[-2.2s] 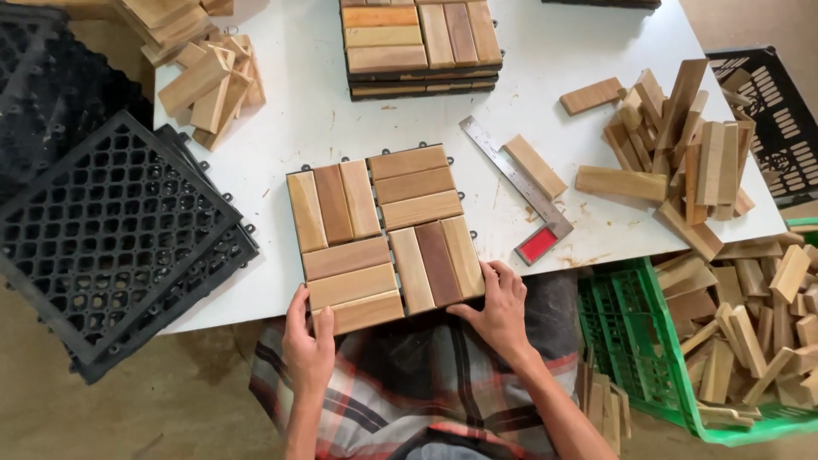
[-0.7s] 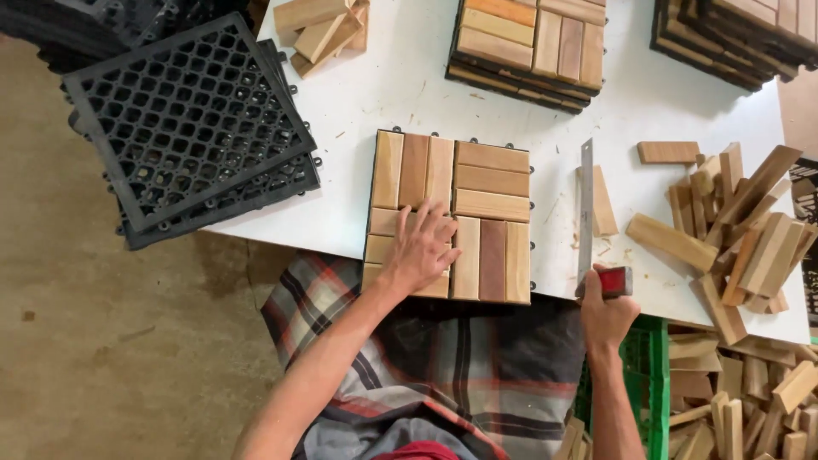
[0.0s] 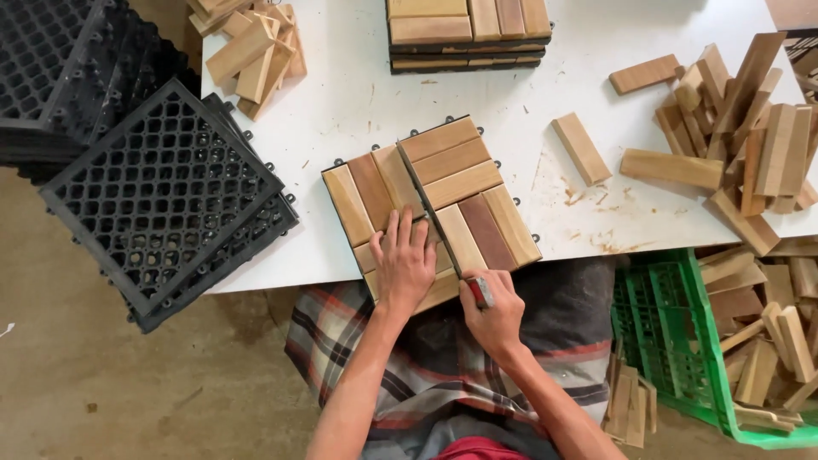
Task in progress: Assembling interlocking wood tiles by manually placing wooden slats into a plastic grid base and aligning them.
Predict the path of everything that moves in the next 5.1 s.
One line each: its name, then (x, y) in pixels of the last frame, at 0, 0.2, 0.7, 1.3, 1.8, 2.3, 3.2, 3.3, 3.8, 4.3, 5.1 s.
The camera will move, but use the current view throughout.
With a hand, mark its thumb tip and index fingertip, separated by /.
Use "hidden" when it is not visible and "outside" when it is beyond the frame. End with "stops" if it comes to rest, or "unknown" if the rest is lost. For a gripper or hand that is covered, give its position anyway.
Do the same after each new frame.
metal try square with red handle: (440, 233) (437, 230) (445, 210) (452, 193) (436, 197) (436, 197) (436, 195) (438, 194) (439, 196) (434, 236) (434, 242)
left hand: (433, 244)/(424, 223) (433, 243)/(424, 225) (423, 213)/(413, 214) (386, 205)/(367, 202) (349, 215)/(350, 217) (345, 215)/(350, 216) (343, 216)/(346, 216) (344, 216)/(346, 216) (346, 217)/(346, 218) (346, 180)/(353, 172) (408, 157)/(404, 142)
right hand: (462, 280)/(462, 276) (460, 277)/(460, 274) (473, 250)/(485, 238) (505, 176)/(513, 168) (507, 184)/(509, 180) (507, 185)/(509, 180) (513, 184)/(511, 175) (514, 184)/(511, 175) (512, 186)/(506, 178) (498, 280)/(496, 291) (465, 307)/(463, 288)

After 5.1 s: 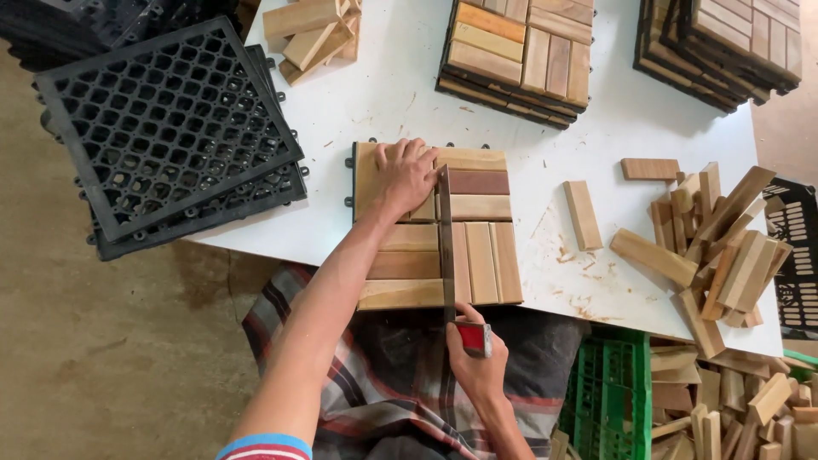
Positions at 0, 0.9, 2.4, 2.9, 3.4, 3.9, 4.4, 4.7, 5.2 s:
metal try square with red handle: (446, 256) (441, 232) (551, 225) (548, 217) stops
left hand: (439, 169)/(439, 154) (429, 169)/(427, 148) (447, 167)/(419, 143) (406, 197)/(402, 188) (414, 266)/(398, 230) (404, 271)/(402, 241) (423, 313)/(409, 259) (398, 296)/(373, 250) (408, 287)/(388, 242)
right hand: (454, 327)/(455, 308) (449, 291)/(450, 270) (578, 276)/(582, 279) (592, 277)/(616, 287) (453, 241)/(456, 220) (452, 241)/(456, 222) (444, 287)/(453, 261) (426, 327)/(443, 301) (460, 283)/(480, 257)

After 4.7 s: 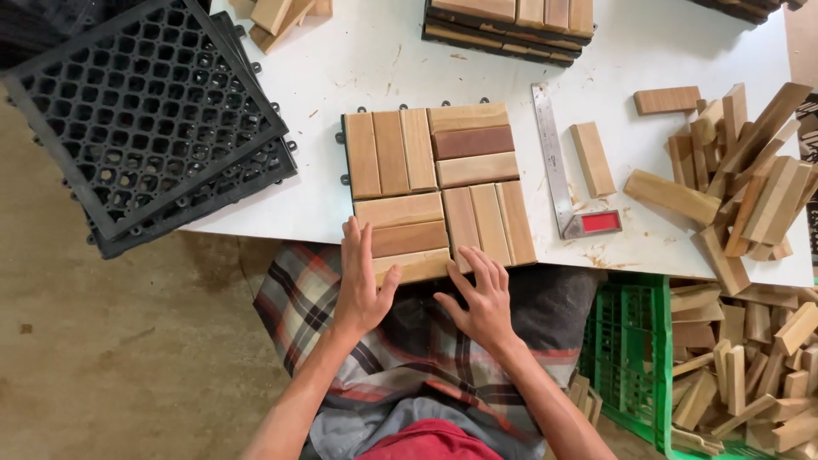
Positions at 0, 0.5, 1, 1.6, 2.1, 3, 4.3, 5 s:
assembled wooden deck tile: (440, 190) (444, 189) (446, 185) (454, 169) (449, 173) (440, 227) outside outside
left hand: (399, 267)/(368, 223) (409, 257)/(382, 213) (415, 233)/(394, 195) (395, 246)/(368, 214) (360, 222)/(331, 175) (341, 254)/(327, 244) outside (423, 12)/(415, 10)
right hand: (432, 294)/(447, 267) (463, 247)/(482, 218) (472, 216)/(491, 184) (497, 263)/(537, 229) (455, 320)/(485, 283) (518, 280)/(504, 273) outside (546, 86)/(591, 58)

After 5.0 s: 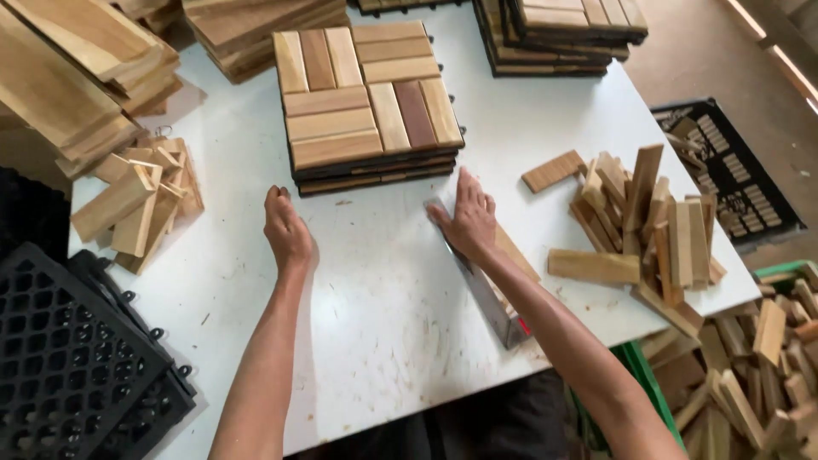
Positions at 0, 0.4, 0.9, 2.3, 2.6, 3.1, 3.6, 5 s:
black plastic grid base: (45, 371) (45, 371) (45, 371) (48, 373) (39, 377) (139, 346) (247, 296) (410, 297)
small stack of black plastic grid bases: (70, 387) (70, 387) (70, 387) (79, 387) (75, 398) (104, 402) stops
left hand: (277, 199)/(276, 189) (360, 281)/(345, 252) (344, 388)/(321, 342) outside (153, 437)/outside (224, 448)/outside (197, 454)/outside (320, 398)/(293, 370)
right hand: (430, 208)/(462, 171) (424, 337)/(447, 295) (474, 334)/(507, 302) (309, 420)/(297, 391) (285, 428)/(283, 389) (237, 340)/(248, 323) (347, 370)/(346, 367) (490, 354)/(497, 364)

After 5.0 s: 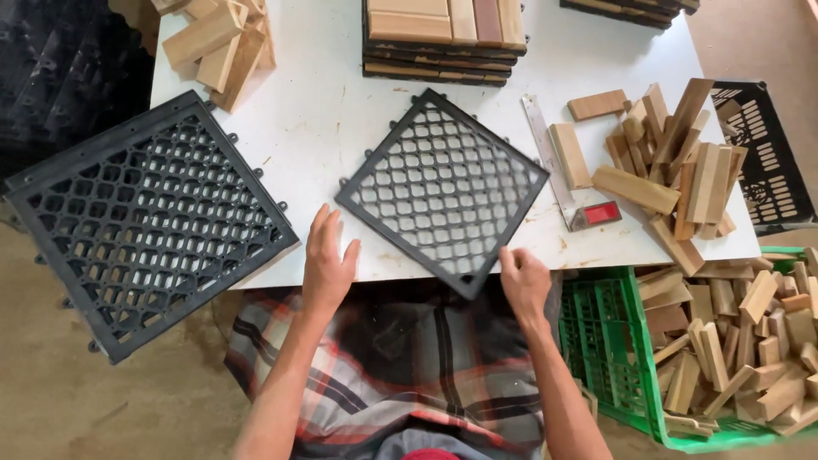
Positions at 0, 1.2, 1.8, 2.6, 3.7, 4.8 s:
black plastic grid base: (442, 189) (424, 175) (424, 183) stops
pale wooden slat: (570, 156) (570, 156) (570, 156) (571, 156) (377, 249) (388, 251)
yellowish wooden slat: (635, 189) (641, 187) (613, 186) (613, 147) stops
left hand: (357, 241)/(339, 212) (404, 262)/(376, 213) (406, 258)/(375, 211) (405, 261)/(374, 213) (336, 228)/(343, 213) (362, 242)/(357, 237)
right hand: (504, 249)/(507, 262) (616, 199)/(632, 179) (626, 190)/(611, 192) (567, 174)/(585, 161) (412, 259)/(399, 246) (405, 266)/(413, 232)

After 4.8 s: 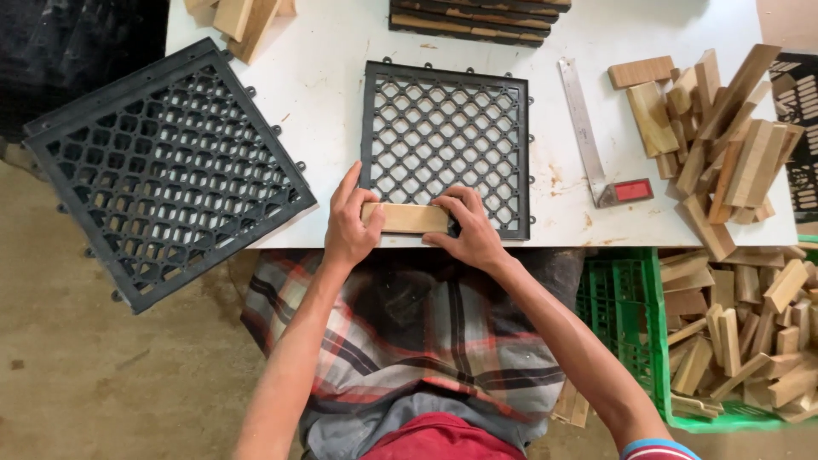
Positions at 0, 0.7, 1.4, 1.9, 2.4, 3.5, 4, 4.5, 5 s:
black plastic grid base: (446, 148) (446, 148) (446, 148) (446, 148) (446, 148) (435, 170) stops
pale wooden slat: (406, 218) (397, 224) (419, 214) (434, 201) (334, 80) (272, 39) stops
yellowish wooden slat: (652, 119) (652, 119) (652, 119) (652, 119) (652, 119) (652, 119) (652, 119) (624, 130) (629, 147)
left hand: (381, 208)/(376, 203) (384, 199)/(374, 207) (390, 206)/(382, 209) (399, 219)/(393, 206) (309, 124)/(288, 118) (383, 171)/(374, 147) (388, 168)/(377, 144) stops
right hand: (424, 236)/(434, 201) (425, 240)/(433, 206) (441, 216)/(448, 212) (456, 209)/(447, 201) (345, 111)/(350, 90) (466, 199)/(486, 167) (550, 149)/(572, 125) (637, 129)/(631, 151) (590, 72)/(603, 83)

